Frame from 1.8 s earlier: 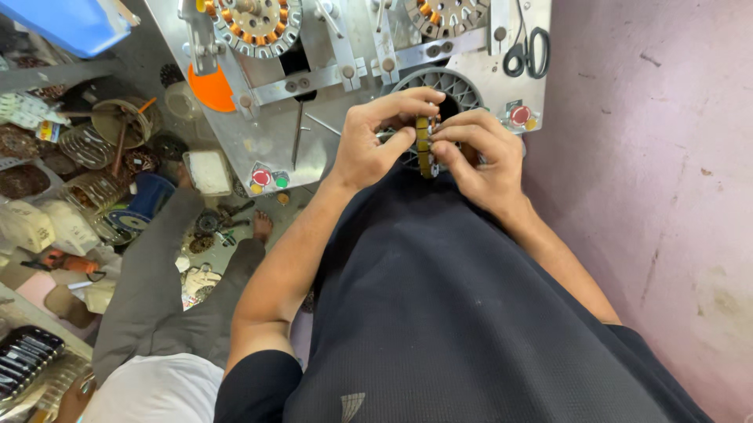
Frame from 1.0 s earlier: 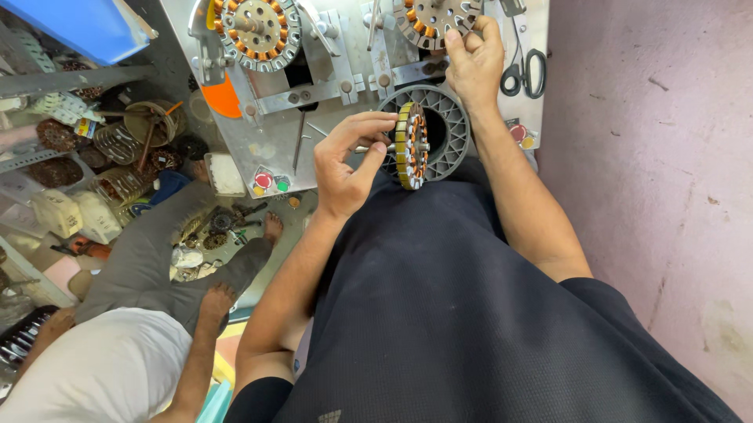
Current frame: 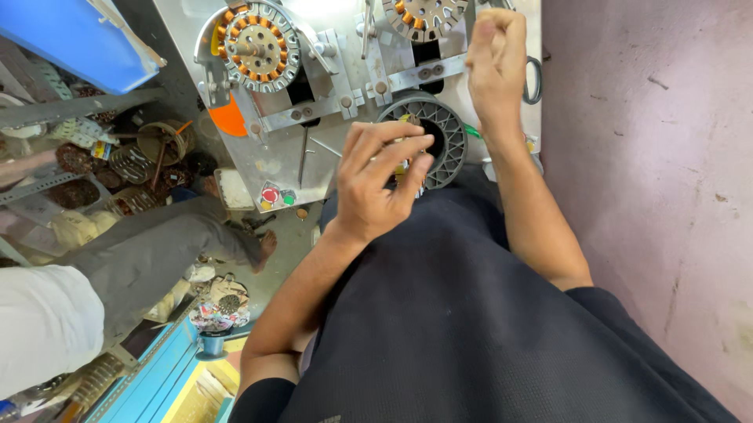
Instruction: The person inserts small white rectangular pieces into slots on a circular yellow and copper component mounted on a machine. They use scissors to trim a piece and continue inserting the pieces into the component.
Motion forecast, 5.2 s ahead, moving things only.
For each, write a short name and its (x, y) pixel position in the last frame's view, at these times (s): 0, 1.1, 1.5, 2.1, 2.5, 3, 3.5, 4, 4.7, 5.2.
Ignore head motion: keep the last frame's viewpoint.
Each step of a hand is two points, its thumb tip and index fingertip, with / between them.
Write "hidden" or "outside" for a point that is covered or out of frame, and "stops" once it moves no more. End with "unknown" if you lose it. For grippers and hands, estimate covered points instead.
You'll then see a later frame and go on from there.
yellow-rimmed copper stator with shaft: (405, 147) (354, 171) (354, 171) (354, 171) (366, 182) (365, 175) (367, 170) (362, 170) (351, 165) (349, 161)
small white rectangular piece: hidden (365, 216) (360, 226) (378, 187) (377, 174) (379, 174) (387, 169) (375, 174) (367, 168) (365, 165)
left hand: (430, 149)/(430, 133) (352, 220)/(347, 215) (345, 233)/(344, 227) (365, 207)/(353, 184) (391, 222)/(367, 143) (379, 210)/(359, 147) (357, 178)/(360, 169) (355, 177)/(356, 167) (340, 174)/(340, 167) (340, 170)/(340, 161)
right hand: (483, 23)/(474, 19) (379, 216)/(385, 210) (367, 227)/(373, 226) (385, 193)/(384, 180) (385, 176)/(382, 169) (386, 175)/(386, 171) (389, 173)/(397, 163) (383, 174)/(387, 166) stops

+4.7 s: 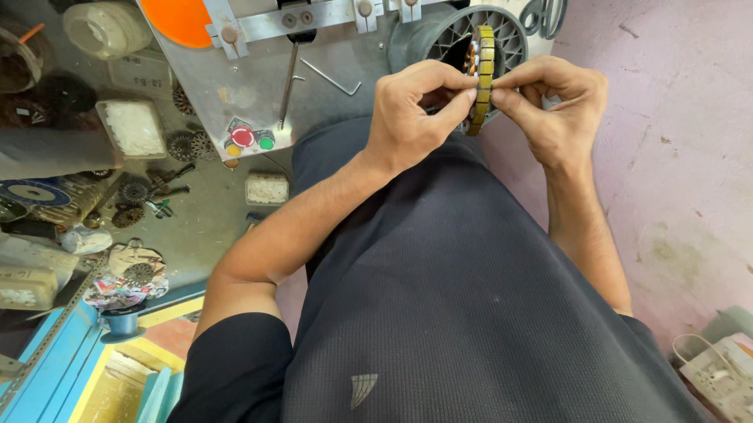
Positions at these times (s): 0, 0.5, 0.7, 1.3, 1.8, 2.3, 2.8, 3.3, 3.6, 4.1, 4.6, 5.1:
yellow-rimmed copper stator with shaft: (481, 80) (478, 73) (477, 75) (476, 80) (482, 77) (479, 79) (483, 82) (488, 90) (490, 100) (501, 90) stops
left hand: (468, 91)/(470, 81) (462, 87)/(466, 74) (466, 86)/(466, 77) (465, 79)/(465, 78) (462, 81)/(470, 80) (468, 90)/(467, 82) (333, 2)/outside outside outside outside (517, 177)/(533, 169) (529, 155)/(554, 147)
right hand: (494, 93)/(502, 90) (496, 91)/(502, 86) (498, 91)/(501, 90) (494, 97)/(498, 94) (498, 94)/(502, 89) (497, 95)/(499, 94) (506, 97)/(510, 87) (508, 95)/(514, 85) (507, 99)/(512, 89) (528, 98)/(526, 78) (604, 121)/(512, 82) (525, 140)/(534, 129)

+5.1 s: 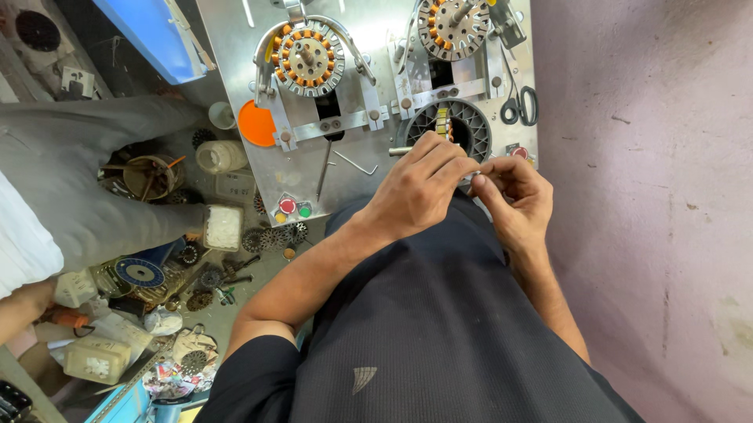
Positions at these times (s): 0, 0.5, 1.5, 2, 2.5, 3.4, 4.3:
yellow-rimmed copper stator with shaft: (444, 133) (444, 133) (452, 153) (450, 147) (447, 148) (439, 149) (437, 130)
small white rectangular piece: (475, 174) (477, 168) (457, 146) (457, 148) (452, 149) hidden hidden
left hand: (465, 175)/(475, 163) (472, 174)/(467, 164) (469, 189)/(455, 114) (459, 181)/(450, 117) (444, 160)/(441, 149) (428, 154)/(428, 144) (462, 184)/(467, 173)
right hand: (480, 178)/(485, 169) (482, 176)/(488, 172) (465, 147)/(466, 139) (462, 153)/(466, 141) (455, 150)/(457, 144) (452, 159)/(453, 152) (501, 135)/(452, 138)

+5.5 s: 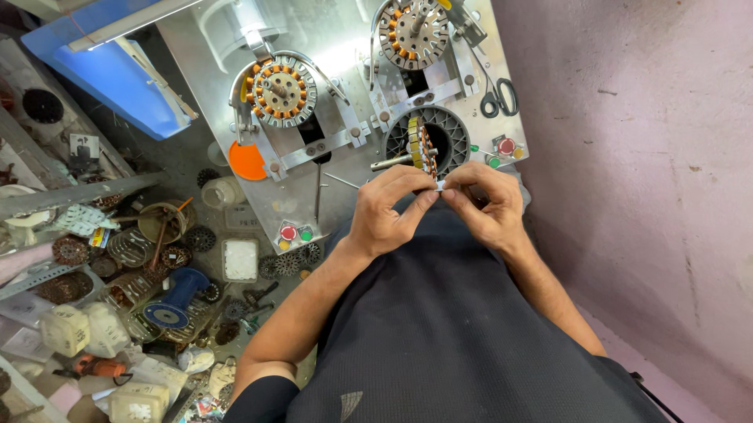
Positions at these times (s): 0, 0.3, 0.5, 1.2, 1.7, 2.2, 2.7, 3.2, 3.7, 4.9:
yellow-rimmed copper stator with shaft: (421, 148) (421, 148) (422, 152) (427, 163) (434, 158) (445, 152) (448, 148) (452, 147) (452, 142) (424, 158)
steel stator with half ring of copper coils: (413, 33) (413, 33) (413, 33) (413, 33) (413, 33) (451, 51) (456, 38) (459, 34) (468, 10) hidden
small white rectangular piece: (440, 186) (427, 180) (432, 152) (426, 160) (439, 159) (454, 149) (456, 142) (459, 143) (459, 142) (429, 160)
left hand: (433, 194)/(431, 186) (420, 189)/(419, 185) (430, 185)/(412, 138) (441, 194)/(417, 133) (442, 180)/(423, 132) (449, 149)/(436, 120) (461, 138)/(446, 111) (461, 141)/(446, 116) (461, 145)/(448, 123) (412, 162)/(411, 155)
right hand: (446, 191)/(450, 183) (430, 188)/(434, 175) (436, 160)/(439, 141) (433, 165)/(428, 156) (477, 118)/(482, 98) (446, 83)/(457, 77) (443, 73)/(454, 69) (441, 70)/(454, 66) (437, 59)/(450, 56) (435, 163)/(439, 156)

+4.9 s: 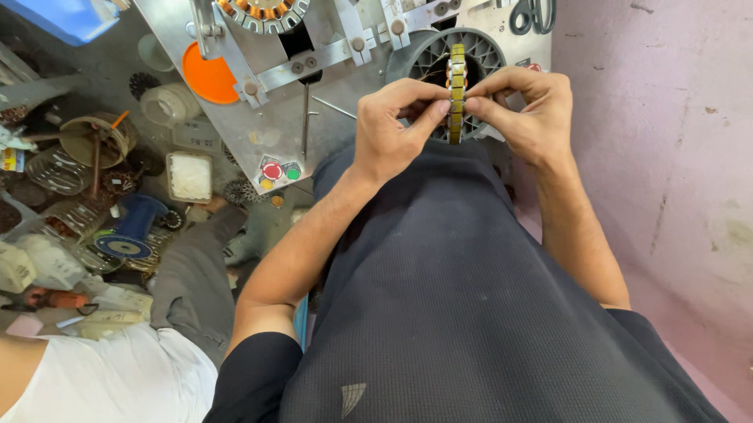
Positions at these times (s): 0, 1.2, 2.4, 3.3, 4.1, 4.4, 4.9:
yellow-rimmed copper stator with shaft: (456, 94) (441, 86) (467, 61) (467, 61) (467, 61) (467, 61) (457, 80)
small white rectangular piece: hidden hidden hidden (470, 112) (468, 119) (472, 88) (461, 80)
left hand: (446, 103)/(446, 92) (432, 104)/(433, 98) (492, 132)/(499, 116) (469, 98)/(471, 85) (461, 122)/(463, 117) (462, 114)/(471, 74) (464, 138)/(462, 37)
right hand: (468, 103)/(475, 93) (461, 109)/(461, 95) (548, 89)/(495, 56) (477, 123)/(484, 116) (467, 124)/(476, 116) (478, 97)/(491, 76) (471, 83)/(471, 77)

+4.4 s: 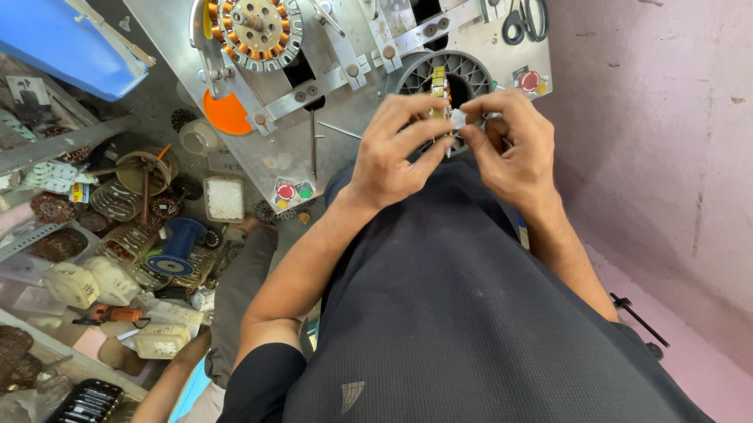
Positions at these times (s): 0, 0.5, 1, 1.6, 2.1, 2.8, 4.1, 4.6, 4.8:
yellow-rimmed copper stator with shaft: (441, 99) (436, 116) (436, 118) (441, 123) (424, 114) (413, 114) (407, 123) stops
small white rectangular piece: (458, 119) (446, 112) hidden hidden (442, 114) (436, 116) hidden hidden hidden
left hand: (449, 144)/(448, 110) (458, 164)/(441, 76) (469, 142)/(445, 78) (442, 130)/(442, 116) (421, 121)/(423, 111) (412, 121)/(411, 113) (413, 128)/(412, 128) stops
right hand: (466, 126)/(473, 107) (457, 114)/(455, 109) (468, 117)/(473, 103) (469, 124)/(475, 114) (448, 112)/(448, 106) (448, 115)/(453, 112) (445, 125)/(452, 121) (448, 128)/(452, 124) (452, 128)/(450, 122)

